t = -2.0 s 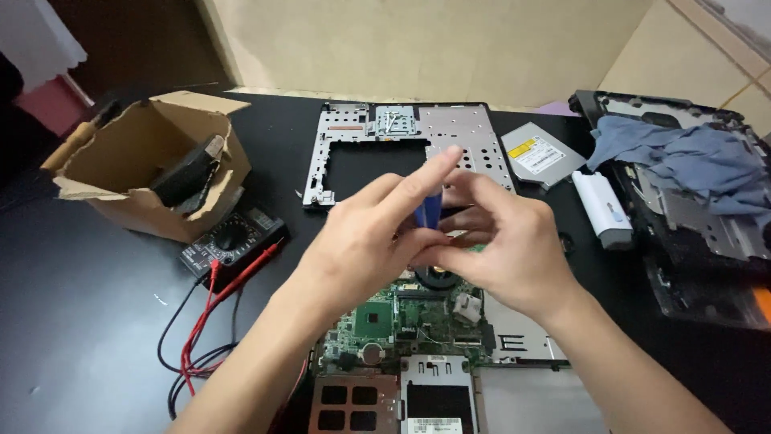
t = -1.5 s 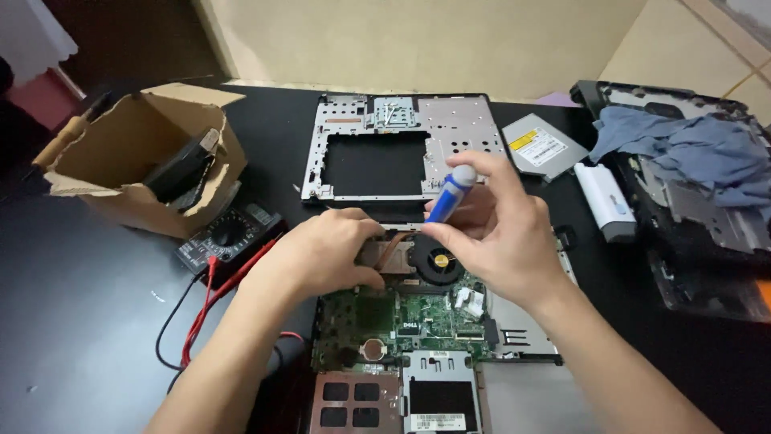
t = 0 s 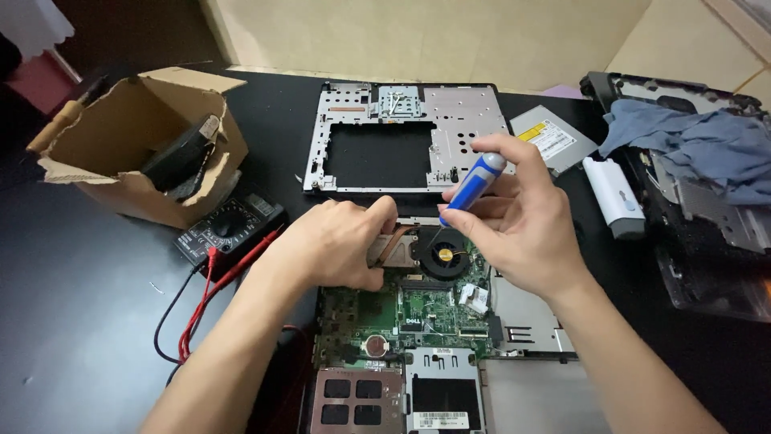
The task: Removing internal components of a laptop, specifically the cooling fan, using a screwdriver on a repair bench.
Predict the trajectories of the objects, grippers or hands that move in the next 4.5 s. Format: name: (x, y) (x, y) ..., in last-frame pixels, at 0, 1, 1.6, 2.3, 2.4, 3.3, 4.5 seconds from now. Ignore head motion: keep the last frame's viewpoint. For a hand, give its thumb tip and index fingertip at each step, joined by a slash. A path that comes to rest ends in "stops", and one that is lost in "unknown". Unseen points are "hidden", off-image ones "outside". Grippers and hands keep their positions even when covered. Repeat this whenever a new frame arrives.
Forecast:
blue and grey screwdriver: (460, 203) (458, 186) (455, 184) (436, 183) (434, 183) (448, 184) (440, 187)
right hand: (445, 218)/(472, 152) (444, 197)/(477, 137) (441, 194)/(471, 131) (445, 134)/(447, 117) (444, 139)/(437, 115) (491, 127)/(475, 133) (496, 120)/(434, 141)

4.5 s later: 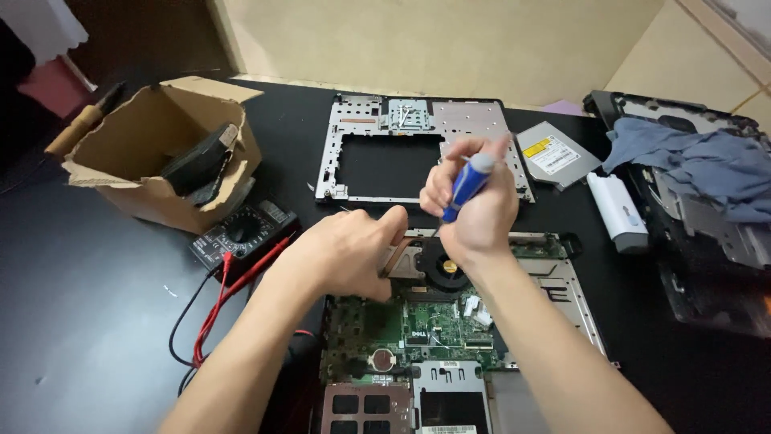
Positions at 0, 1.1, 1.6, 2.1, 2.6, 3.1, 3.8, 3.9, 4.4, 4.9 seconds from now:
blue and grey screwdriver: (458, 200) (477, 201) (479, 200) (479, 200) (479, 200) (464, 189) (448, 187) (448, 192) (437, 183) (447, 194)
right hand: (513, 138)/(454, 157) (544, 137)/(484, 197) (542, 141)/(484, 198) (539, 137)/(486, 199) (539, 135)/(485, 198) (508, 116)/(497, 137) (484, 123)/(467, 138) (483, 118)/(470, 136) (489, 120)/(455, 123) (473, 113)/(477, 135)

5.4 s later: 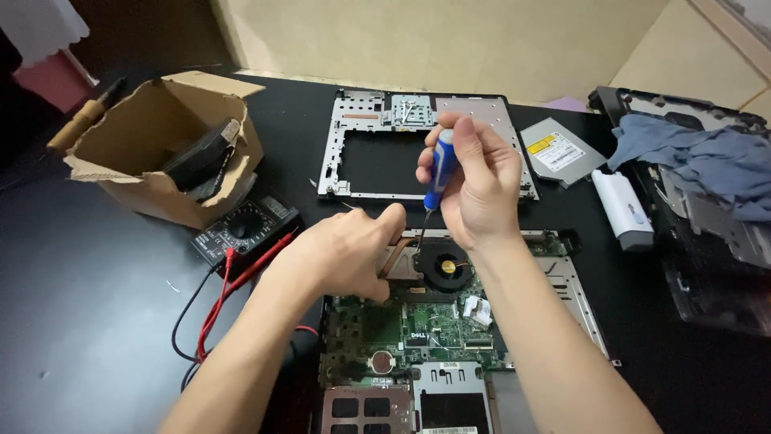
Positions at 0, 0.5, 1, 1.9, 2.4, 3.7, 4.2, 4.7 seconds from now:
blue and grey screwdriver: (437, 183) (450, 187) (434, 183) (431, 186) (439, 189) (440, 183) (443, 184) (456, 195)
right hand: (463, 120)/(440, 117) (461, 117)/(477, 127) (463, 114)/(443, 113) (451, 115)/(449, 143) (480, 121)/(445, 137) (482, 122)/(432, 134) (495, 121)/(448, 135) (488, 127)/(468, 142)

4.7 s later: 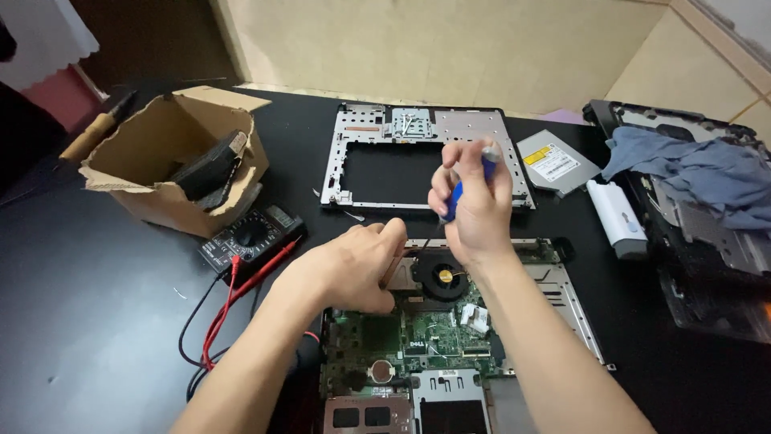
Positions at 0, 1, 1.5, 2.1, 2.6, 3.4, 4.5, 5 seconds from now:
blue and grey screwdriver: (454, 203) (448, 200) (473, 223) (470, 223) (452, 218) (465, 209) (459, 213) (460, 215)
right hand: (483, 139)/(465, 153) (471, 136)/(477, 166) (544, 166)/(502, 175) (531, 165)/(494, 174) (490, 154)/(466, 169) (518, 154)/(471, 158) (514, 160)/(473, 165) (495, 165)/(475, 164)

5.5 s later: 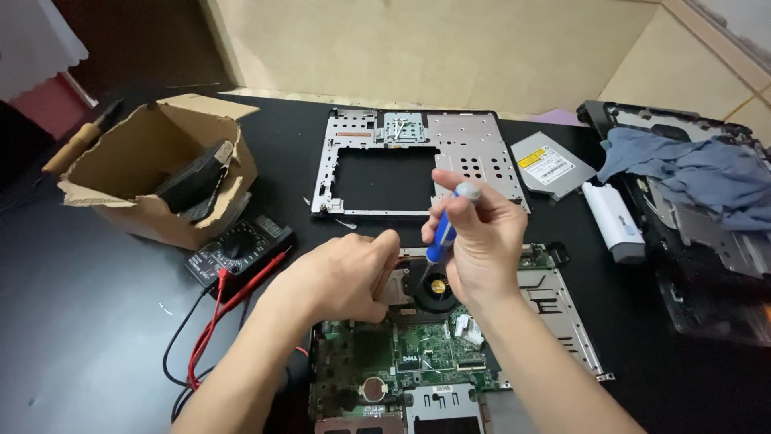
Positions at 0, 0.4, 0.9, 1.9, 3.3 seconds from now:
blue and grey screwdriver: (441, 241) (444, 247) (436, 241) (352, 203) (330, 195)
cooling fan with copper heatsink: (413, 283) (413, 283) (413, 283) (411, 286) (430, 306)
left hand: (375, 313)/(385, 271) (373, 311)/(378, 269) (450, 316)/(429, 213) (390, 220)/(348, 143) (361, 192)/(318, 135)
right hand: (455, 195)/(439, 183) (466, 187)/(443, 183) (445, 196)/(438, 191) (419, 320)/(425, 275) (438, 338)/(447, 269)

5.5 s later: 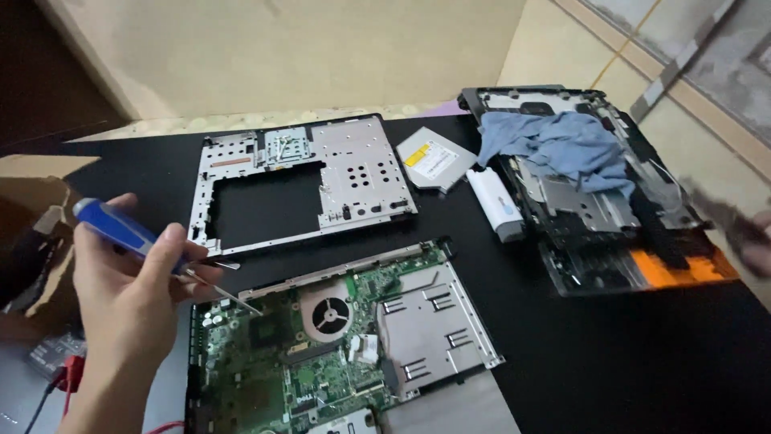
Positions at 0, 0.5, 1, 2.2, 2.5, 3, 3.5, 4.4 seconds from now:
blue and grey screwdriver: (157, 250) (152, 269) (135, 275) (101, 317) (109, 298) (74, 303) (37, 430) hidden
cooling fan with copper heatsink: hidden (714, 345) (665, 335) outside hidden hidden hidden hidden
laptop base with green motherboard: (343, 392) (343, 392) (343, 392) (343, 392) (343, 391) (358, 370) (326, 391) (275, 325)
left hand: (175, 228)/(133, 204) (174, 241)/(131, 215) (156, 249)/(121, 214) (75, 308)/(134, 253) (136, 293)/(118, 251) (119, 297)/(44, 213) outside (270, 356)/(274, 334)

